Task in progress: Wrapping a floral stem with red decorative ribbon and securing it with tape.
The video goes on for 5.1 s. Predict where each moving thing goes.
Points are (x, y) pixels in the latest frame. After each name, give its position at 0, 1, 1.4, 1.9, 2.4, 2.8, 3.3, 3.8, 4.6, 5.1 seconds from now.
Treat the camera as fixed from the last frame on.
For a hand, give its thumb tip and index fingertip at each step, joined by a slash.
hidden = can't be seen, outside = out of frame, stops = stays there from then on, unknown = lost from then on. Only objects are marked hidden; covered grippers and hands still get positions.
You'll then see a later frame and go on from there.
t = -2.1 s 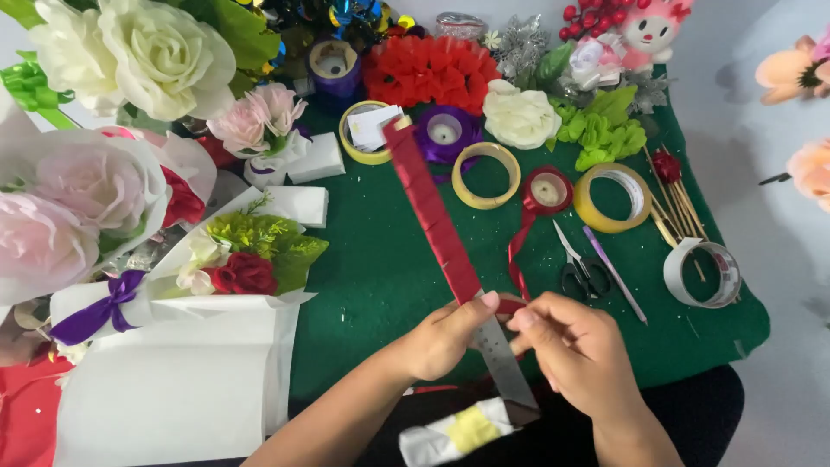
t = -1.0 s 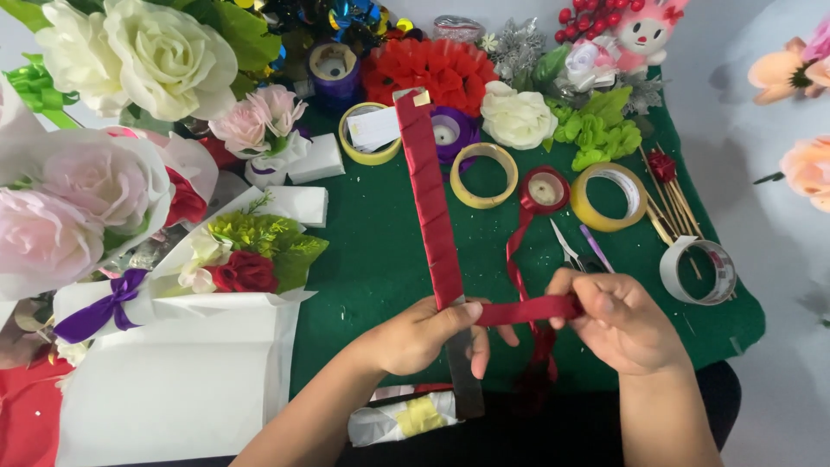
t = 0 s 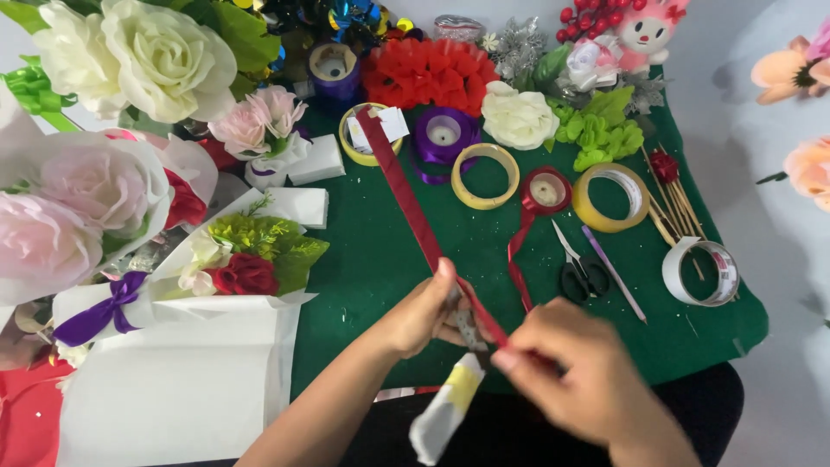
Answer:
L-shaped metal ruler with taped handle: (423, 236) (409, 217) (498, 175) (508, 174) (512, 203) (636, 225) (461, 199) (469, 193) (485, 230) (459, 206)
red satin ribbon on a spool: (490, 324) (432, 303) (485, 257) (487, 265) (498, 296) (520, 319) (533, 279) (528, 291) (530, 271) (508, 322)
left hand: (441, 259)/(464, 314) (455, 283)/(483, 295) (470, 266)/(470, 296) (447, 285)/(469, 281) (486, 285)/(490, 286) (509, 304)/(512, 304) (505, 306)/(509, 317) (493, 363)/(474, 328) (467, 398)/(450, 376) (480, 350)/(462, 331)
right hand: (497, 355)/(517, 363) (479, 327)/(484, 331) (544, 301)/(543, 305) (597, 296)/(589, 305) (525, 328)/(473, 285) (530, 307)/(472, 297) (557, 278)/(531, 252) (547, 290)/(519, 256) (563, 258)/(533, 237) (478, 337)/(464, 313)

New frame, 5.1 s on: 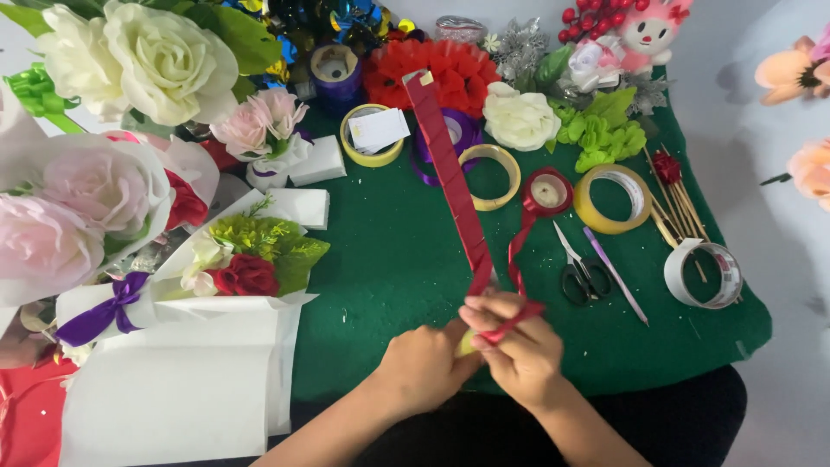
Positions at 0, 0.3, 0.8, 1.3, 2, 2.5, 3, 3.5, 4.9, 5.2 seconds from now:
L-shaped metal ruler with taped handle: (460, 208) (458, 206) (489, 208) (481, 206) (370, 168) (440, 203) (495, 180) (617, 145) (496, 203) (495, 210)
red satin ribbon on a spool: (508, 324) (480, 332) (484, 324) (483, 325) (414, 370) (421, 382) (470, 273) (465, 307) (406, 325) (405, 327)
left hand: (481, 352)/(463, 332) (459, 352)/(452, 350) (459, 339)/(463, 333) (479, 287)/(484, 253) (447, 233)/(449, 248) (469, 269)/(471, 281) (439, 297)/(427, 326) (371, 371)/(370, 398) (560, 278)/(537, 285) (547, 285)/(531, 302)
right hand: (479, 339)/(464, 315) (452, 366)/(437, 332) (460, 351)/(441, 325) (445, 353)/(433, 334) outside (484, 320)/(477, 315) (573, 288)/(547, 306) (683, 261)/(649, 268) (586, 312)/(571, 314) (585, 315)/(574, 306)

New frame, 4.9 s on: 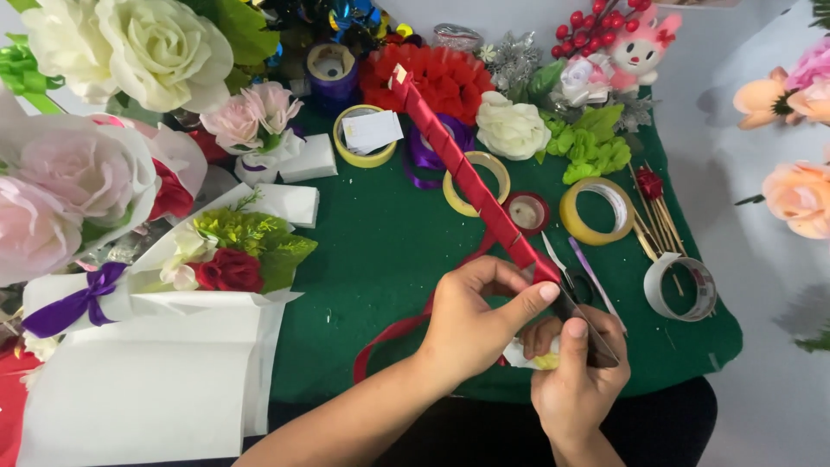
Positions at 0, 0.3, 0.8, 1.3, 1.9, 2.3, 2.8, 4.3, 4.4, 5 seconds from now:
L-shaped metal ruler with taped handle: (490, 211) (489, 219) (501, 200) (463, 326) (484, 318) (485, 305) (478, 294) (483, 310) (484, 309) (469, 313)
red satin ribbon on a spool: (396, 330) (395, 332) (390, 337) (387, 314) (407, 313) stops
left hand: (552, 289)/(528, 295) (538, 295)/(522, 311) (520, 286)/(512, 261) (481, 400)/(505, 406) (487, 403)/(514, 405) (483, 398)/(516, 399) (475, 400)/(514, 387) (476, 410)/(510, 395) (477, 410)/(512, 392) (467, 403)/(504, 380)
right hand: (575, 324)/(559, 325) (573, 326)/(562, 316) (573, 315)/(555, 322) (467, 452)/(454, 452) (538, 327)/(501, 305) (478, 318)/(457, 327) (469, 299)/(455, 320) (466, 358)/(460, 375) (466, 355)/(464, 376) (507, 326)/(488, 322)

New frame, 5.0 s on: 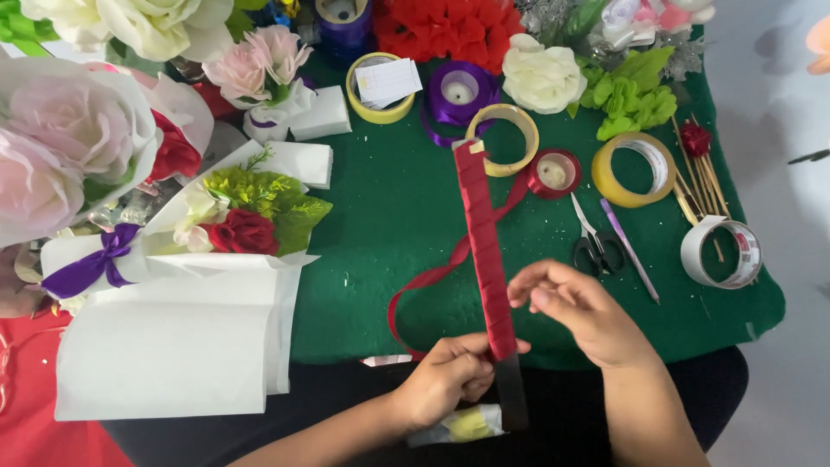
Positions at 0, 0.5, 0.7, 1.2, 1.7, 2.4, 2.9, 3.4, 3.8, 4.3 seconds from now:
L-shaped metal ruler with taped handle: (490, 279) (487, 275) (487, 273) (484, 272) (509, 232) (536, 194) (532, 192) (601, 175) (577, 197) (553, 194)
red satin ribbon on a spool: (425, 279) (425, 279) (426, 278) (430, 277) (439, 273) (523, 297) (547, 309) (510, 265) (484, 259) (491, 271)
left hand: (487, 369)/(527, 347) (483, 350)/(508, 362) (492, 337)/(519, 348) (494, 343)/(521, 340) (491, 294)/(515, 295) (509, 302)/(510, 299) (540, 314)/(540, 314) (503, 269)/(507, 272) (470, 241)/(458, 257) (463, 269)/(440, 290)
right hand: (532, 292)/(511, 288) (504, 324)/(502, 340) (503, 317)/(504, 336) (525, 375)/(506, 361) (532, 336)/(511, 354) (563, 337)/(537, 369) (554, 311)/(529, 342) (499, 363)/(478, 330) (505, 369)/(477, 356) (493, 375)/(506, 350)

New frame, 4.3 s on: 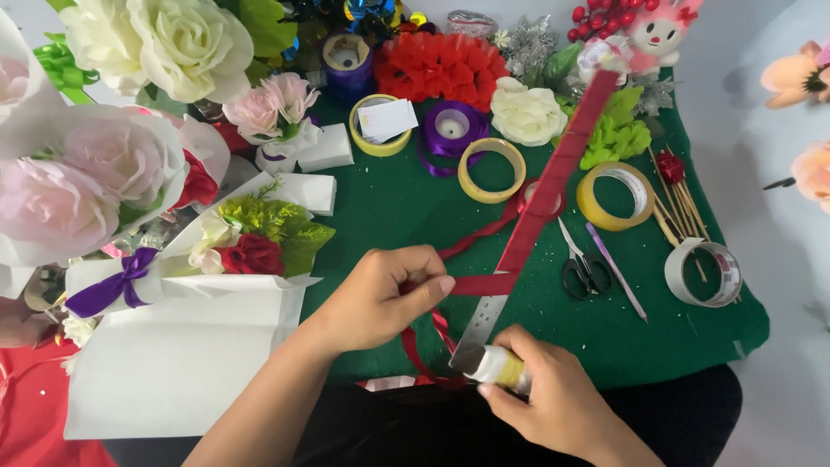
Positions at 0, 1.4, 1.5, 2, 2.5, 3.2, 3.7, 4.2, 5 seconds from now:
L-shaped metal ruler with taped handle: (534, 218) (507, 209) (525, 201) (514, 219) (464, 224) (628, 204) (577, 263) (555, 198) (475, 231)
red satin ribbon on a spool: (475, 284) (465, 294) (471, 299) (511, 311) (524, 308) (513, 305) (498, 307) (481, 300) (498, 290)
left hand: (450, 283)/(429, 302) (433, 270)/(432, 302) (443, 278)/(426, 313) (491, 334)/(489, 329) (511, 329)/(502, 336) (499, 314)/(483, 324) (475, 300)/(446, 313) (450, 306)/(431, 333) (464, 298)/(463, 317)
right hand: (484, 388)/(495, 365) (544, 326)/(527, 348) (553, 328)/(531, 348) (532, 358)/(523, 341) (599, 333)/(537, 347) (496, 316)/(508, 319) (491, 334)/(472, 322) (500, 342)/(511, 320) (566, 333)/(545, 337)

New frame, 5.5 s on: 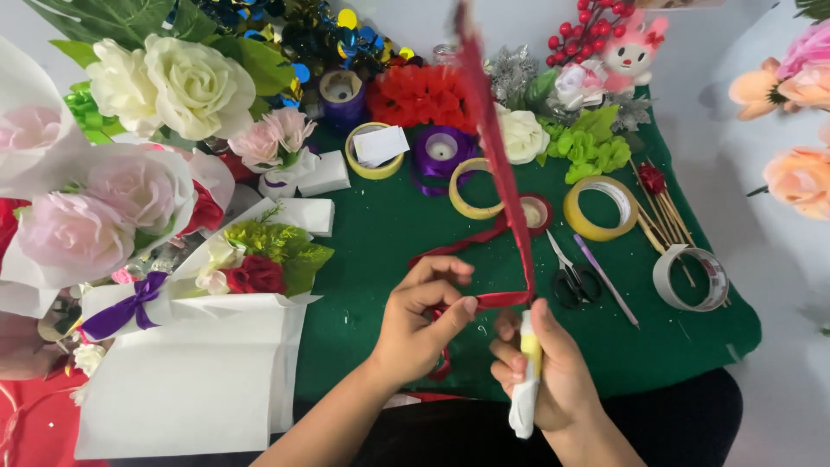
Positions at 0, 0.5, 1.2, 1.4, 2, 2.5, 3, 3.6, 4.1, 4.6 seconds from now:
L-shaped metal ruler with taped handle: (510, 201) (455, 247) (513, 211) (491, 214) (480, 210) (477, 210) (476, 222) (382, 246) (521, 207) (595, 217)
red satin ribbon on a spool: (498, 300) (492, 327) (497, 307) (481, 313) (477, 312) (465, 308) (478, 306) (499, 303) (486, 304) (467, 284)
left hand: (472, 300)/(469, 322) (485, 349)/(461, 370) (489, 298)/(491, 308) (467, 309)/(459, 322) (478, 284)/(484, 292) (473, 279)/(470, 285) (477, 315)/(469, 325) (495, 318)/(491, 335) (485, 310)/(480, 322) (479, 299)/(468, 309)
right hand: (541, 301)/(519, 330) (546, 321)/(551, 302) (492, 359)/(531, 313) (478, 356)/(501, 310) (494, 340)/(502, 319) (504, 345)/(486, 333) (496, 341)/(509, 358) (553, 314)/(521, 312) (493, 327)/(480, 330) (504, 345)/(487, 322)

